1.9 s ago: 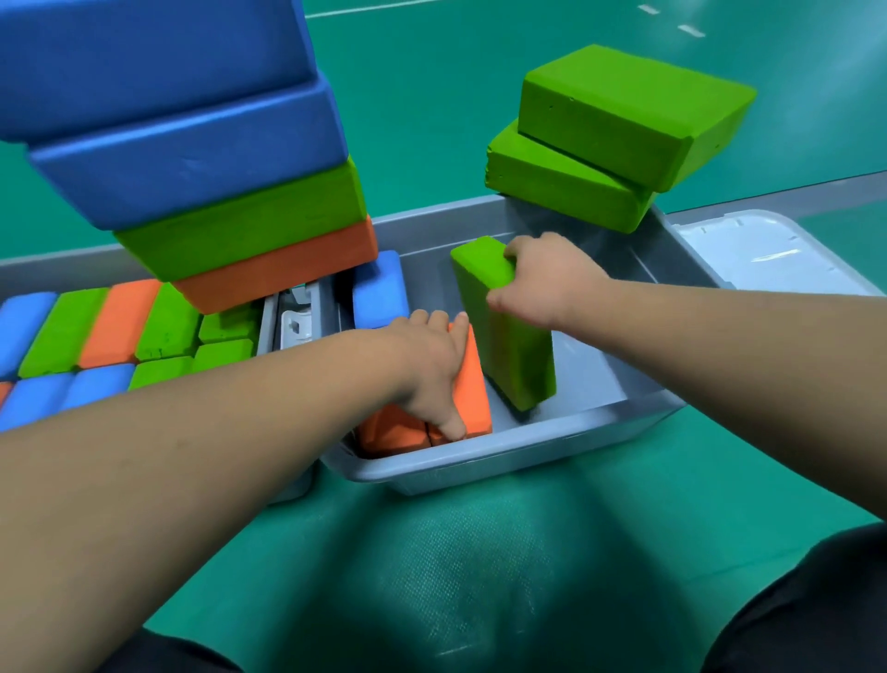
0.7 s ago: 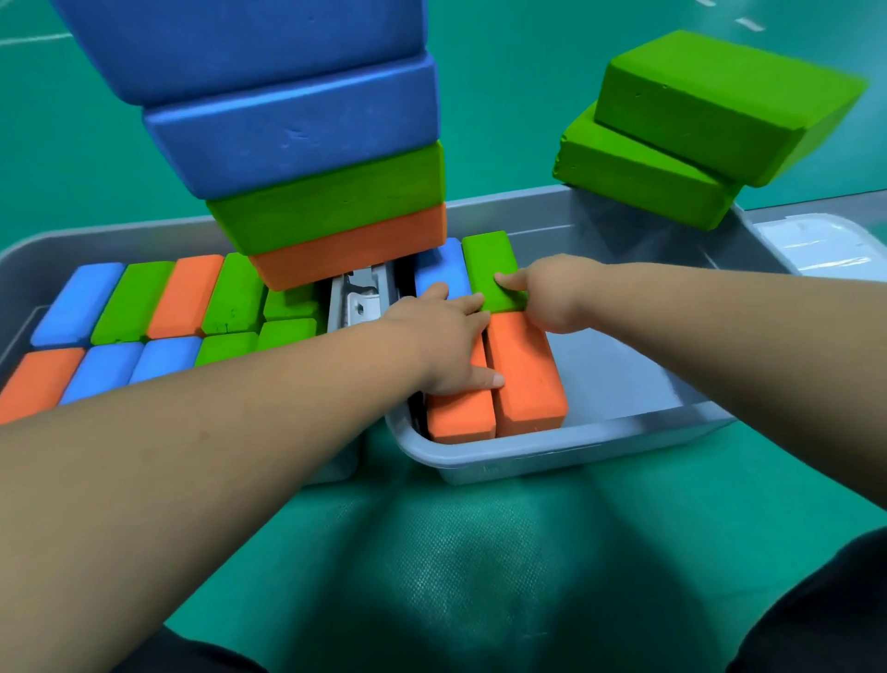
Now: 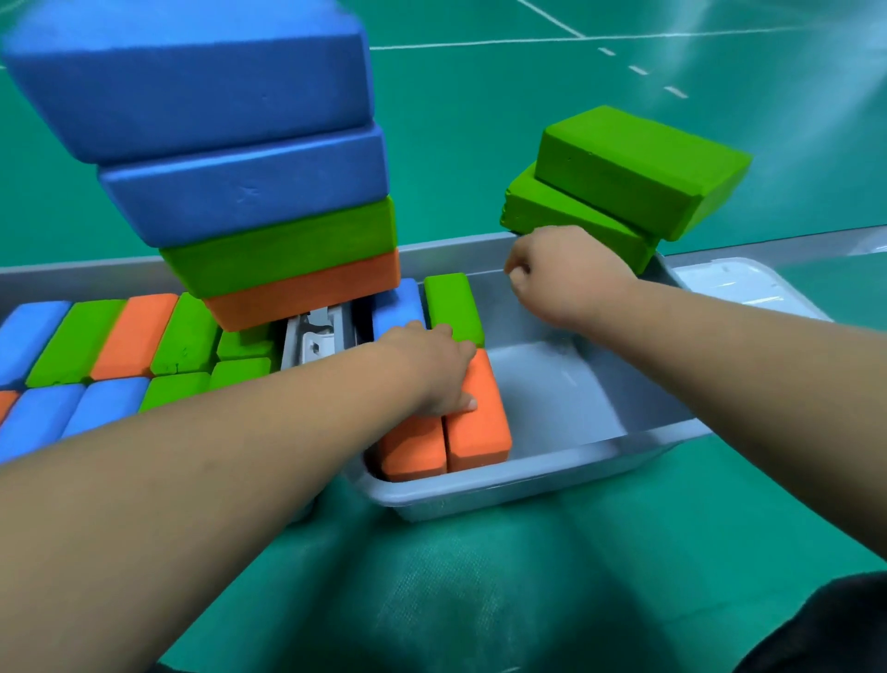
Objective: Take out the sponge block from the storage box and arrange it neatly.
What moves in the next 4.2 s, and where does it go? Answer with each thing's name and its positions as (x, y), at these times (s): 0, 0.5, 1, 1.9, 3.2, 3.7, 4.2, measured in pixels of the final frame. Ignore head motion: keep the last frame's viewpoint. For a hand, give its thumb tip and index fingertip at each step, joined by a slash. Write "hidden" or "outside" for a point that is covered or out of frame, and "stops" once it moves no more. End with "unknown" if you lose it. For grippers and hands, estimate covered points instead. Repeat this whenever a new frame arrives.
green sponge block: (638, 169) (630, 165) (635, 165) (600, 110) (538, 379) (527, 400) (532, 401)
left hand: (471, 404)/(456, 355) (529, 345)/(511, 322) (548, 294)/(532, 279) (533, 246)/(491, 218) (483, 407)/(482, 319) stops
right hand: (519, 267)/(515, 271) (667, 243)/(685, 168) (692, 221)/(683, 177) (624, 158)/(664, 98) (524, 305)/(532, 323) (505, 350)/(515, 350) (504, 345)/(530, 361)

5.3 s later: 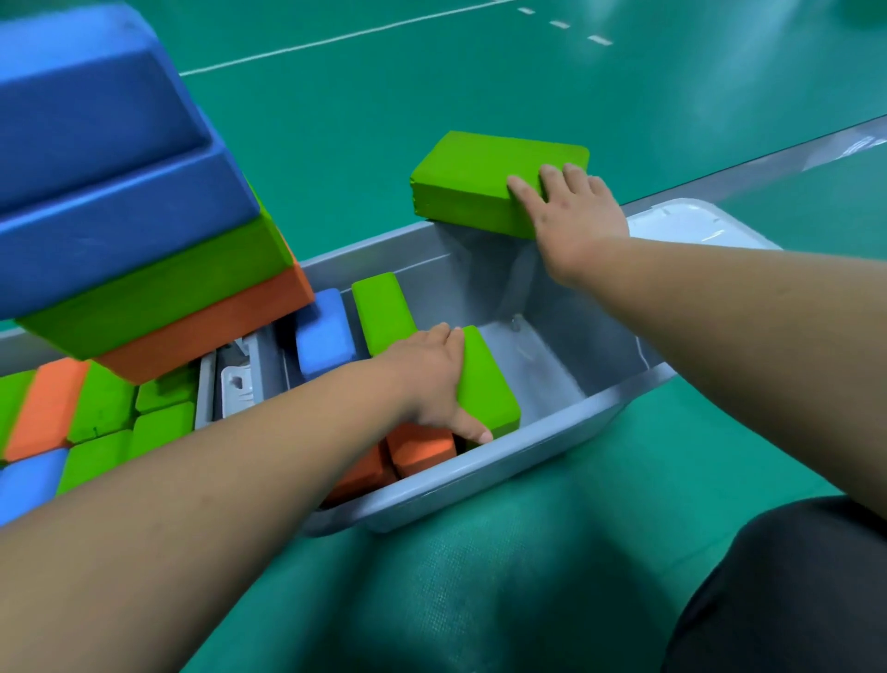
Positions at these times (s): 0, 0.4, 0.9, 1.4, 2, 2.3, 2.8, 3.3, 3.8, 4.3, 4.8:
green sponge block: (496, 182) (490, 185) (444, 194) (461, 261) (428, 274) (425, 279) (427, 297) (428, 296) (445, 307) stops
blue sponge block: (90, 108) (90, 108) (90, 108) (90, 108) (90, 108) (90, 108) (90, 108) (90, 108) (90, 108) outside outside
blue sponge block: (125, 229) (125, 229) (125, 229) (125, 229) (125, 229) (125, 229) (125, 229) (125, 229) (125, 229) (187, 214) (157, 222)
left hand: (488, 438)/(457, 325) (487, 437)/(456, 325) (472, 382)/(462, 324) (458, 386)/(420, 279) (452, 389)/(394, 285) (447, 390)/(395, 276) (453, 386)/(400, 321) (435, 360)/(392, 325) (229, 129)/(231, 164) (96, 173)/outside (26, 214)/outside
right hand: (552, 237)/(518, 171) (539, 244)/(523, 166) (475, 238)/(492, 164) (451, 182)/(501, 184) (443, 241)/(447, 243) (433, 252)/(433, 235) (440, 301)/(437, 265) (439, 297)/(454, 295) (306, 138)/(298, 159) (170, 140)/(177, 31) (153, 159)/outside

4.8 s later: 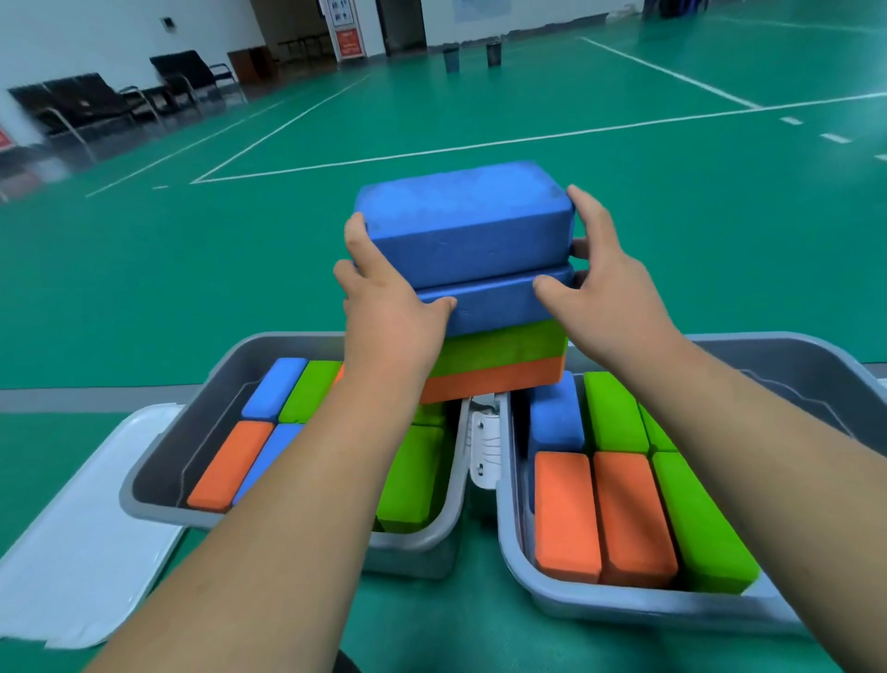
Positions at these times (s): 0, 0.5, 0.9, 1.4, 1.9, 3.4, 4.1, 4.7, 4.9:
blue sponge block: (468, 222) (692, 177) (723, 280) (670, 322) (830, 304) (876, 453) (777, 528) (790, 527) (790, 527)
blue sponge block: (485, 301) (680, 277) (726, 364) (688, 390) (617, 346) (646, 353) (654, 354) (650, 356) (673, 357)
left hand: (455, 299)/(364, 216) (634, 299)/(594, 190) (709, 396)/(665, 314) (664, 411)/(622, 342) (694, 426)/(684, 349) (720, 455)/(704, 423) (666, 429)/(671, 388) (649, 448)/(642, 395) (669, 438)/(647, 391)
right hand: (544, 282)/(574, 187) (791, 235)/(871, 164) (835, 280)/(873, 260) (754, 318)/(787, 309) outside outside (761, 506)/(815, 515) (735, 362)/(775, 368) (747, 349)/(774, 354)

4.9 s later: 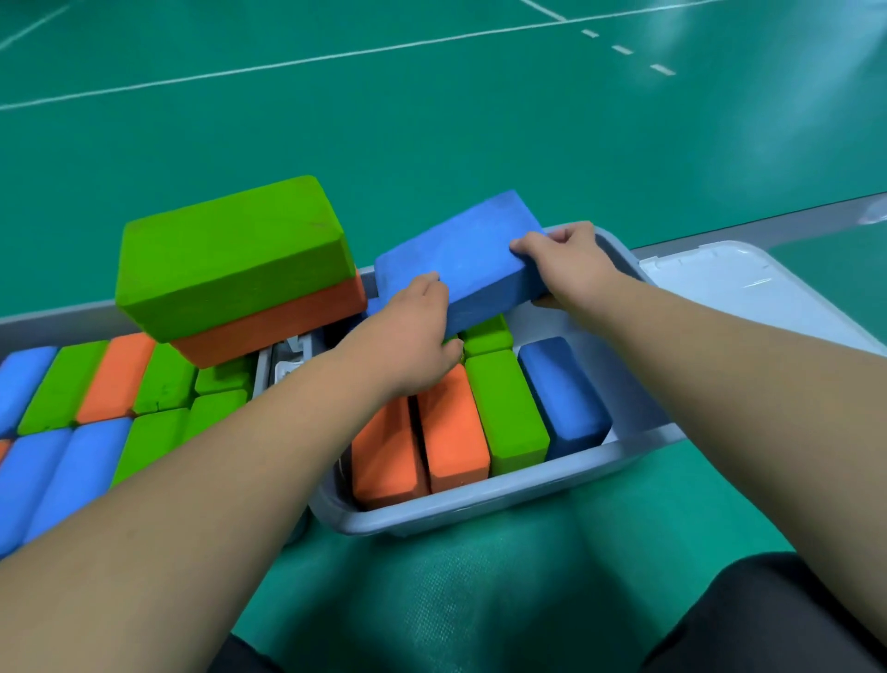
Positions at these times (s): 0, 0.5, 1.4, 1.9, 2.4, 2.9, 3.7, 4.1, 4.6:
blue sponge block: (464, 261) (583, 204) (515, 307) (518, 297) stops
green sponge block: (234, 257) (234, 257) (234, 257) (234, 257) (230, 248) (277, 187) (620, 238) (656, 277) (626, 346)
left hand: (459, 341)/(438, 299) (509, 384)/(493, 320) (475, 401)/(468, 347) (423, 313)/(425, 296) (267, 314)/(232, 215) (320, 266)/(280, 164) (574, 365)/(556, 293) (570, 390)/(544, 335) (568, 392)/(534, 344)
right hand: (516, 238)/(547, 241) (614, 184)/(660, 153) (558, 334)/(547, 328) (502, 301)/(507, 315) (364, 242)/(362, 226) (343, 148)/(386, 163) (646, 191)/(664, 143) (672, 214)/(685, 177) (621, 328)/(639, 275)

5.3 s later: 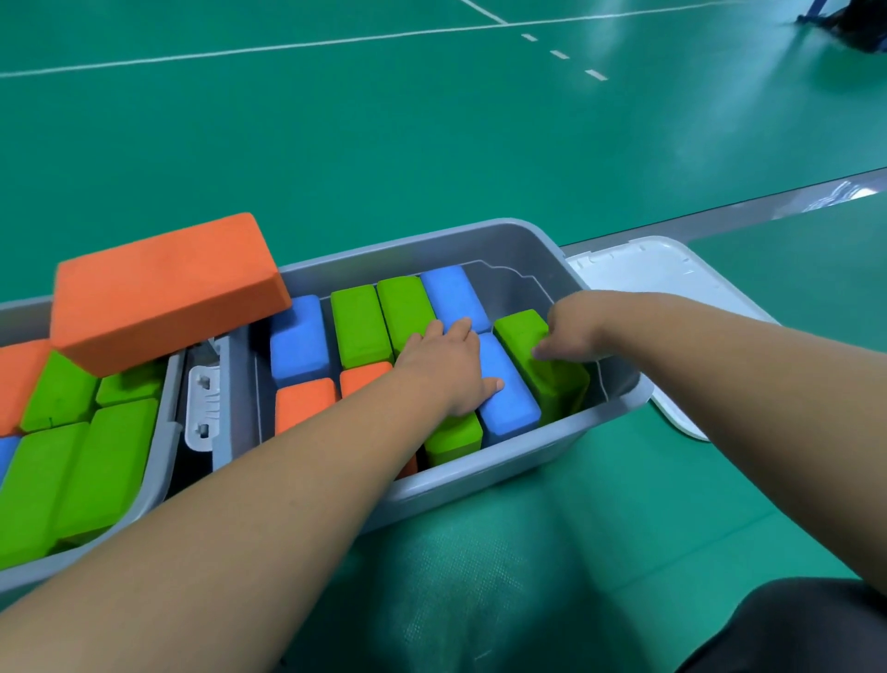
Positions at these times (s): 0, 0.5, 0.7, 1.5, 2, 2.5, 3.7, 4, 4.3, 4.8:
orange sponge block: (169, 291) (169, 291) (169, 291) (210, 284) (239, 276) (394, 243) (504, 287) (497, 284) (493, 284) (491, 279)
left hand: (497, 381)/(468, 335) (497, 379)/(471, 332) (486, 379)/(465, 337) (216, 321)/(192, 269) (216, 333)/(194, 252) (376, 308)/(356, 224) (472, 375)/(464, 320) (469, 375)/(464, 320) (468, 374)/(463, 320) (439, 370)/(440, 324)
right hand: (532, 350)/(562, 334) (530, 385)/(550, 345) (521, 383)/(540, 356) (320, 313)/(316, 286) (260, 262)/(297, 285) (404, 200)/(440, 211) (516, 317)/(514, 286) (512, 319)/(511, 302) (512, 321)/(500, 297) (509, 319)/(515, 326)

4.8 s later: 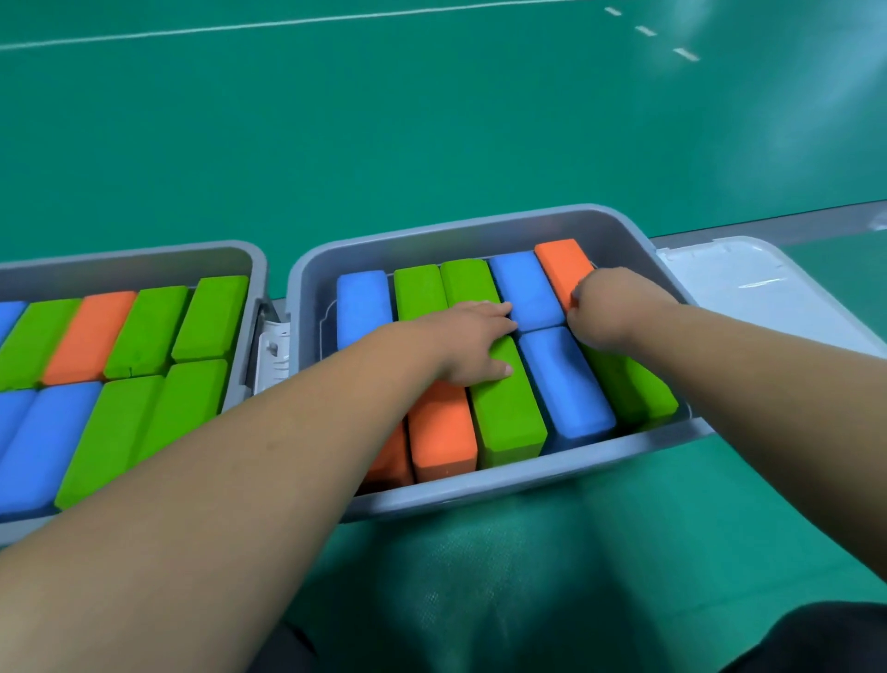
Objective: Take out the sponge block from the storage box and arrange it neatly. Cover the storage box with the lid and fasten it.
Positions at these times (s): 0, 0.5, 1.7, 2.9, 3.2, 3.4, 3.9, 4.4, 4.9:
white plastic box lid: (769, 294) (769, 294) (769, 294) (769, 294) (791, 339) (771, 349) (849, 313) outside (634, 238)
left hand: (510, 363)/(512, 314) (518, 361)/(518, 312) (661, 241)/(597, 248) (882, 407)/(860, 415) (863, 456)/(842, 445) (836, 470)/(823, 459) outside outside (556, 148)/(504, 137)
right hand: (590, 316)/(596, 324) (598, 313)/(593, 315) (714, 233)/(719, 242) outside outside outside outside outside (649, 197)/(607, 143)

